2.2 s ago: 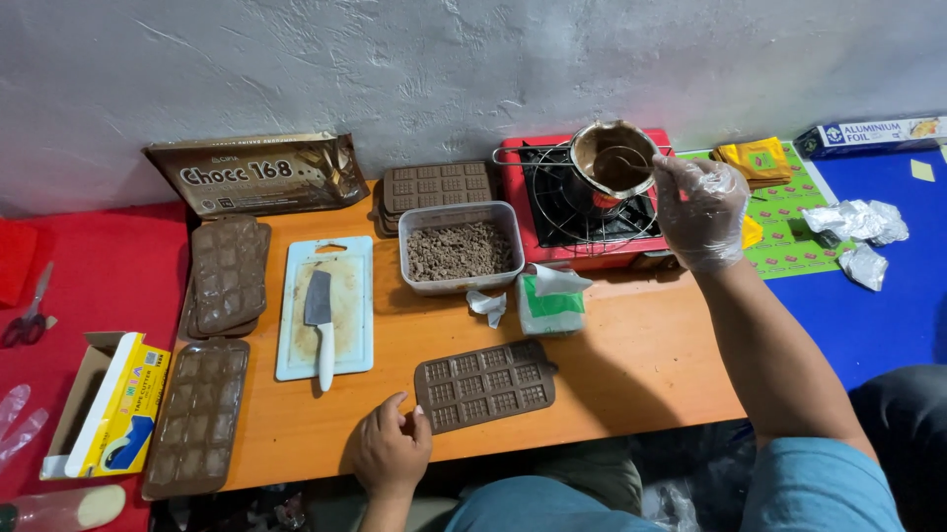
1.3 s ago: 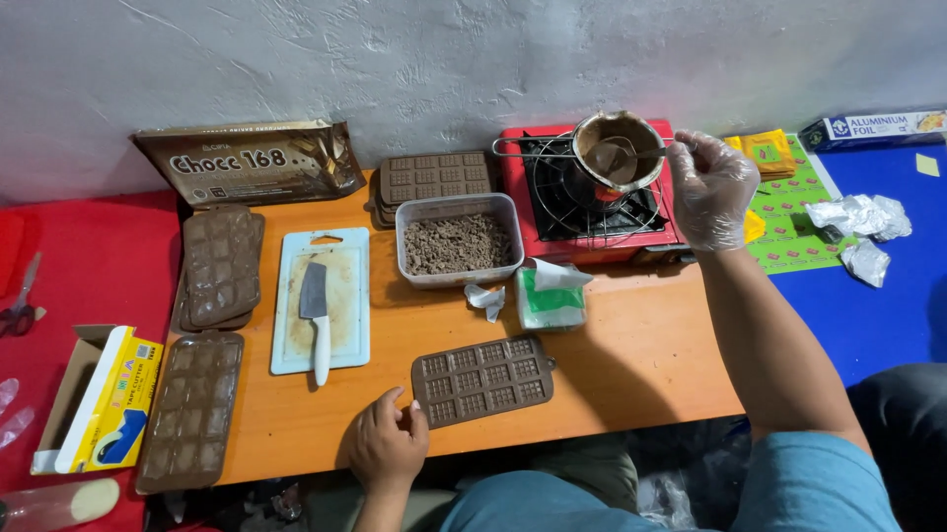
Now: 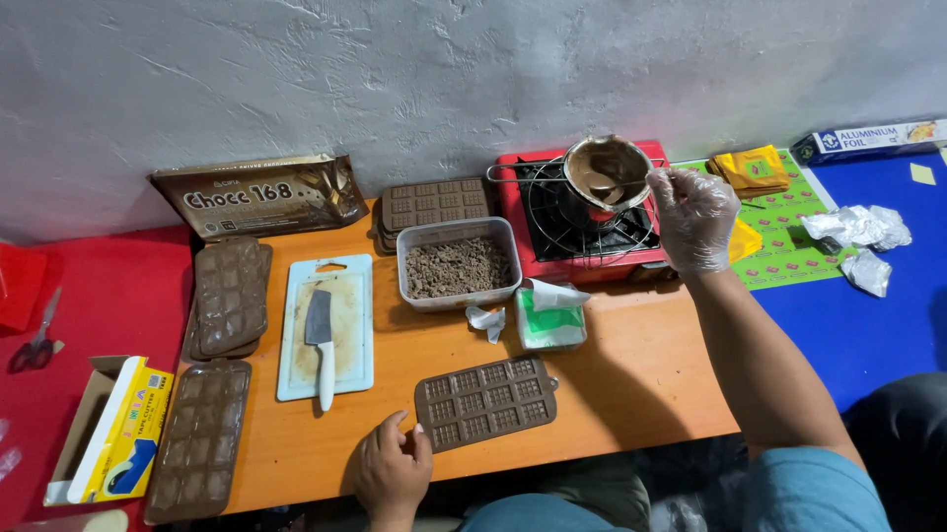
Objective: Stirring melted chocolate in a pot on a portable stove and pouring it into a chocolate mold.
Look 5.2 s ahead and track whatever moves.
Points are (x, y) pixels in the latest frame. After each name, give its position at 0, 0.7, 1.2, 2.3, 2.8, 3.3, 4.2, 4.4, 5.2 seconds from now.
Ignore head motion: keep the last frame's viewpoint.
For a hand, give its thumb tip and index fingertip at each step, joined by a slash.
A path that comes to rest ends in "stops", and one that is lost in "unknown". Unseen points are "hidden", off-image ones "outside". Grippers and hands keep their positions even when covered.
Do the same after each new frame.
metal spoon: (621, 183) (621, 191) (630, 186) (633, 168) (617, 182) (612, 196) (626, 179) (627, 184) (634, 183)
right hand: (657, 178)/(656, 176) (648, 189)/(654, 188) (671, 183)/(670, 172) (671, 163)/(662, 151) (644, 187)/(643, 173) (635, 219)/(635, 203) (664, 179)/(669, 204) (665, 173)/(677, 204) (678, 178)/(690, 205)

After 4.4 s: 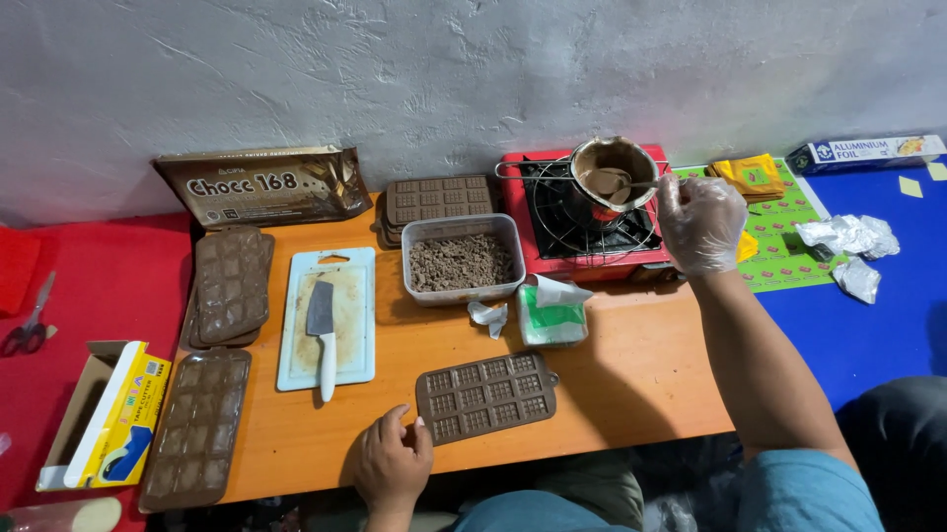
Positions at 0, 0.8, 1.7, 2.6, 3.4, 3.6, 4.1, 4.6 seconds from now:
right hand: (670, 175)/(679, 206) (681, 181)/(692, 208) (656, 196)/(655, 198) (666, 187)/(670, 194) (658, 185)/(658, 190) (661, 189)/(662, 193) (652, 188)/(652, 193) (654, 184)/(657, 189)

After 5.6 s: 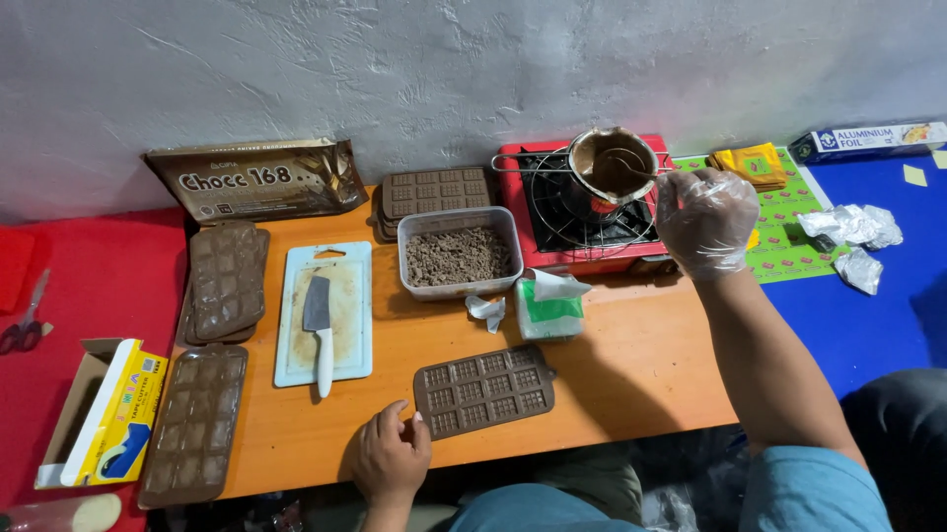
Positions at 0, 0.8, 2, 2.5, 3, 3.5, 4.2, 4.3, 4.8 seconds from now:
right hand: (668, 172)/(669, 181) (652, 182)/(652, 183) (649, 174)/(648, 183) (653, 178)/(654, 184) (654, 180)/(655, 188) (653, 176)/(658, 185) (659, 176)/(660, 184) stops

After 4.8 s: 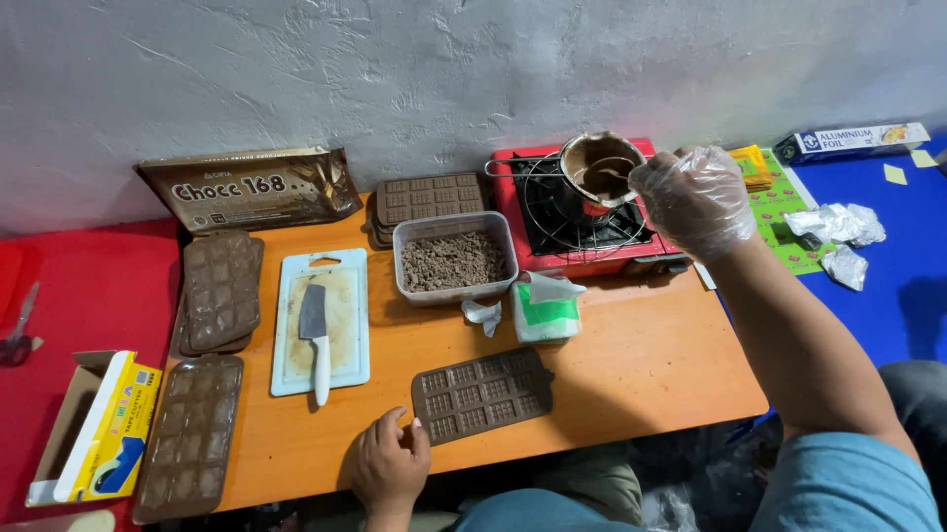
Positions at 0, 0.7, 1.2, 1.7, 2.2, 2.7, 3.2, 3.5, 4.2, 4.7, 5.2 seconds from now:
metal spoon: (617, 174) (609, 166) (613, 163) (613, 166) (619, 174) (611, 176) (606, 175) (609, 164) (600, 174) stops
right hand: (652, 176)/(652, 186) (642, 169)/(643, 178) (649, 163)/(651, 176) (648, 168)/(652, 180) (656, 166)/(656, 178) (649, 172)/(651, 187) (642, 176)/(649, 190) (641, 169)/(646, 179) (635, 178)/(633, 189) (628, 172)/(630, 182) (632, 171)/(632, 182)

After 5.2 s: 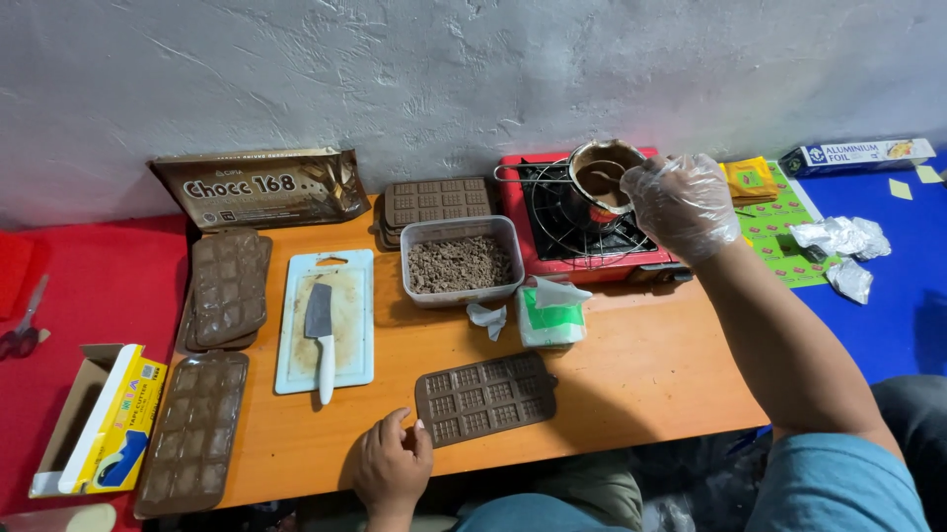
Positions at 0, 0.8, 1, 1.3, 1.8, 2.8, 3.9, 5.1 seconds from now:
right hand: (643, 182)/(642, 193) (664, 182)/(667, 195) (658, 171)/(665, 187) (633, 173)/(631, 169) (634, 179)/(625, 173) (647, 172)/(633, 167) (637, 182)/(622, 178) (625, 176)/(615, 176)

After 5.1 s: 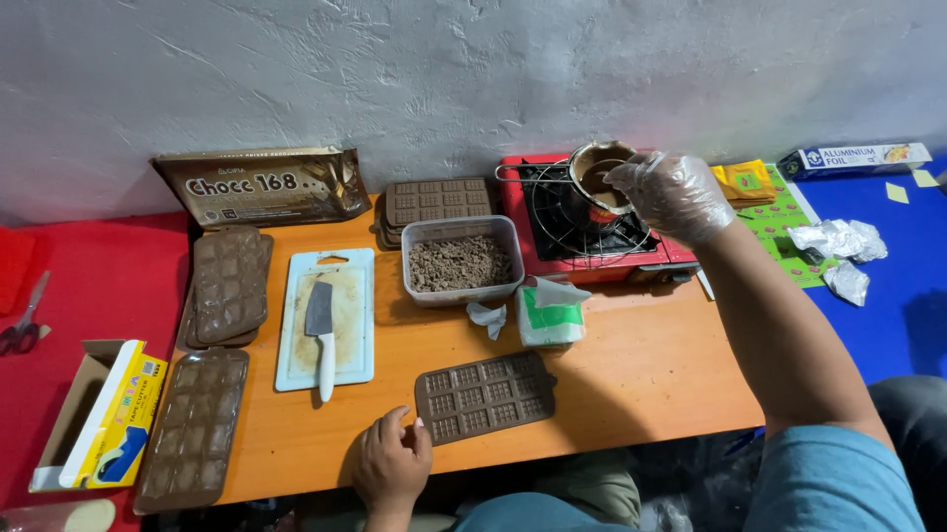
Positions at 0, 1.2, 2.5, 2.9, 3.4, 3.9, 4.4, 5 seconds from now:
metal spoon: (602, 176) (607, 176) (615, 183) (612, 186) (611, 187) (610, 189) (617, 187) (630, 186)
right hand: (625, 179)/(615, 179) (630, 179)/(623, 174) (635, 171)/(633, 172) (636, 176)/(632, 176) (636, 183)/(631, 182) (634, 186)/(629, 187) (641, 188)/(636, 185) (672, 192)/(669, 194)

